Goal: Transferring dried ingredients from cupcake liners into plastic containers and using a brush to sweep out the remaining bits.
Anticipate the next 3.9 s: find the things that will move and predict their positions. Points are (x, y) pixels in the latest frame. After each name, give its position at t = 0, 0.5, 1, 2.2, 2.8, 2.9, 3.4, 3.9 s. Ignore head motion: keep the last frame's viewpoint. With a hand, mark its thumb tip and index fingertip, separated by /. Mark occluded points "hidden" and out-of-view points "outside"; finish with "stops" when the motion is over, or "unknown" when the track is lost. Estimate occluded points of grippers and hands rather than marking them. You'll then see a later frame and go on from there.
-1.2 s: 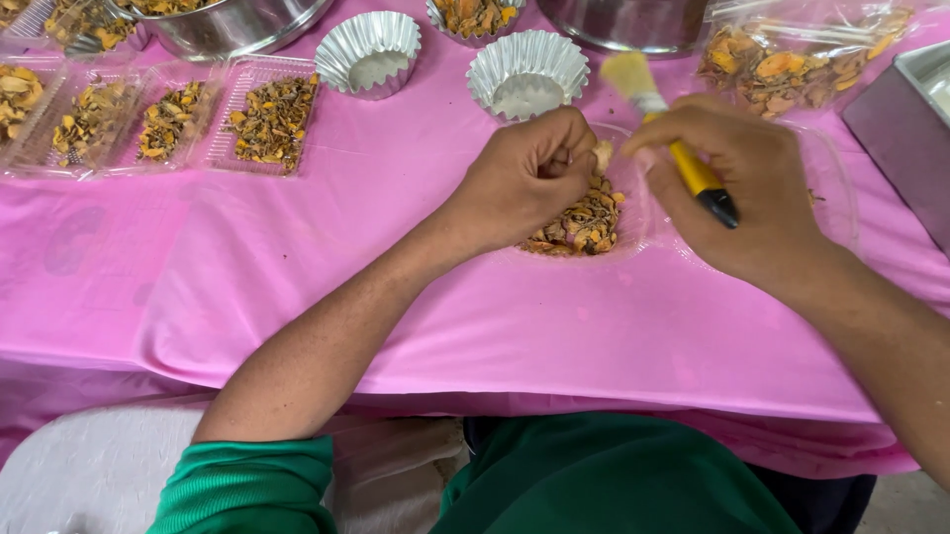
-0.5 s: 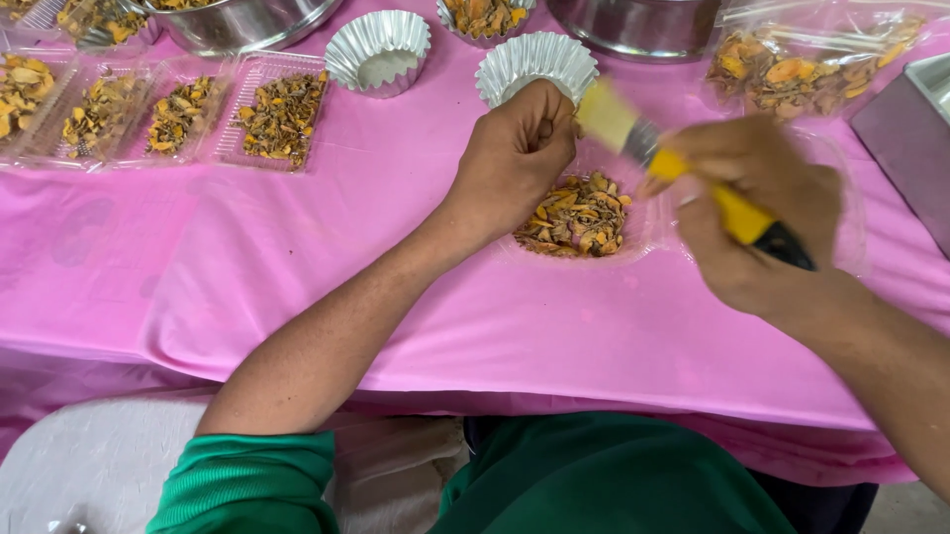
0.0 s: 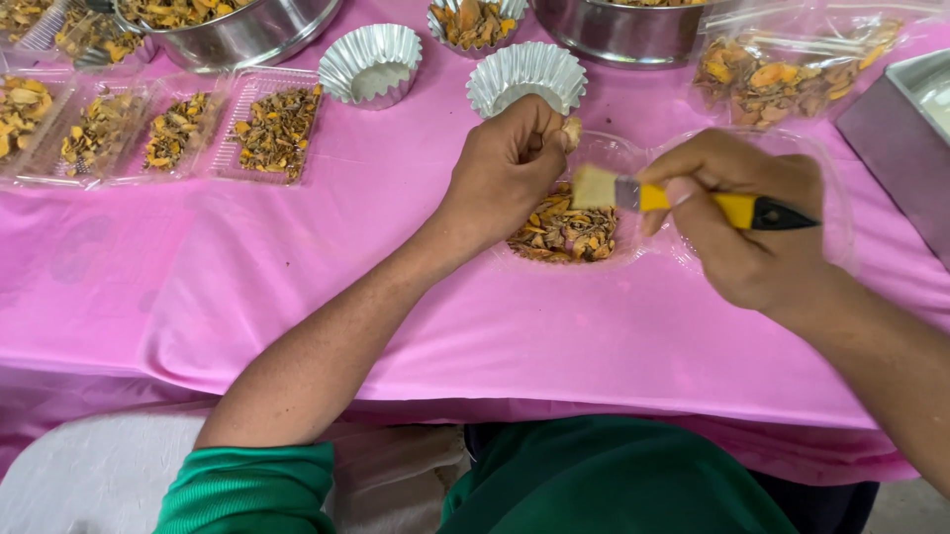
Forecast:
yellow-handled brush: (687, 202) (650, 148) (646, 157) (708, 162) (699, 182) (718, 163) (691, 130) (749, 94)
pale dried root slice: (572, 133) (600, 185) (602, 192) (586, 145) (572, 124) (573, 125) (601, 144) (700, 121)
left hand: (558, 144)/(545, 162) (589, 187)/(564, 200) (591, 185)/(565, 205) (573, 165)/(557, 178) (558, 145)/(551, 161) (560, 148)/(548, 164) (589, 155)/(586, 174) (578, 164)/(588, 166)
right hand: (671, 176)/(645, 176) (625, 191)/(609, 168) (614, 198)/(606, 179) (698, 165)/(673, 139) (693, 168)/(648, 174) (725, 157)/(675, 149) (671, 146)/(646, 142) (703, 143)/(703, 134)

